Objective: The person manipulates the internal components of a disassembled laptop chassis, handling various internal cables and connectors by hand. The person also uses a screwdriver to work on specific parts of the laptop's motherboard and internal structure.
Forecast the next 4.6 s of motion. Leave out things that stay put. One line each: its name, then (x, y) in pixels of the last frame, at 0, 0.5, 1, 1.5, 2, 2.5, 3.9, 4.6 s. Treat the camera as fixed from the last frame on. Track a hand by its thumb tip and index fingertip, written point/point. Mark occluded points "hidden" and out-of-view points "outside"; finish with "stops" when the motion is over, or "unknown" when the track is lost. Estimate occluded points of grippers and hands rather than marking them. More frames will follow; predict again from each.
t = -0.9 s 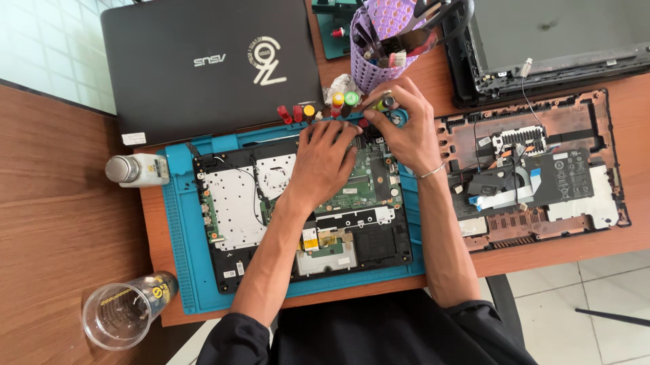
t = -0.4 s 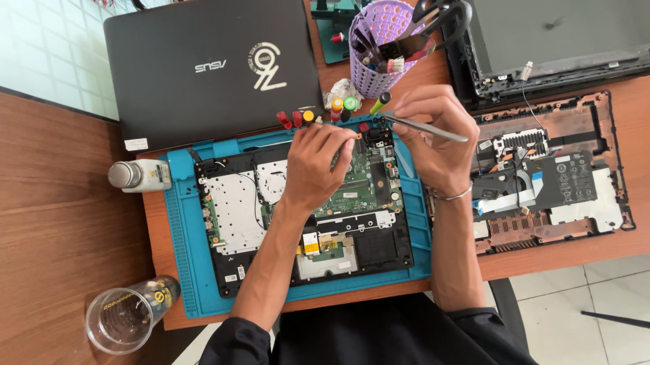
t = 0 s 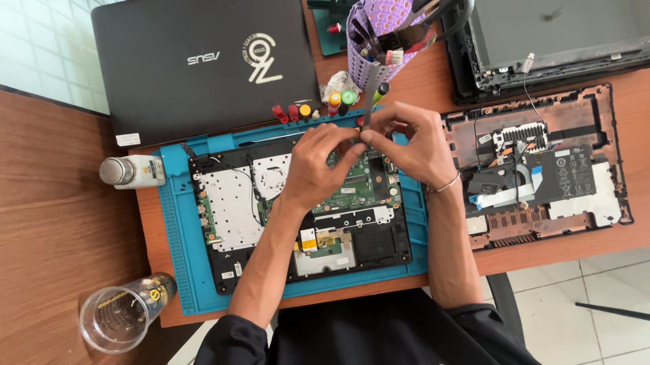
metal tweezers: (370, 99) (349, 114) (326, 123) (325, 122) (340, 112) (346, 100) (353, 107) (354, 109)
left hand: (364, 147)/(358, 136) (361, 147)/(353, 136) (350, 132)/(346, 125) (345, 128)/(343, 122) (353, 120)/(350, 118) (360, 112)/(356, 115) (360, 115)/(361, 115) (364, 117)/(363, 115)
right hand: (365, 136)/(371, 126) (362, 141)/(362, 128) (381, 134)/(378, 121) (383, 143)/(383, 130) stops

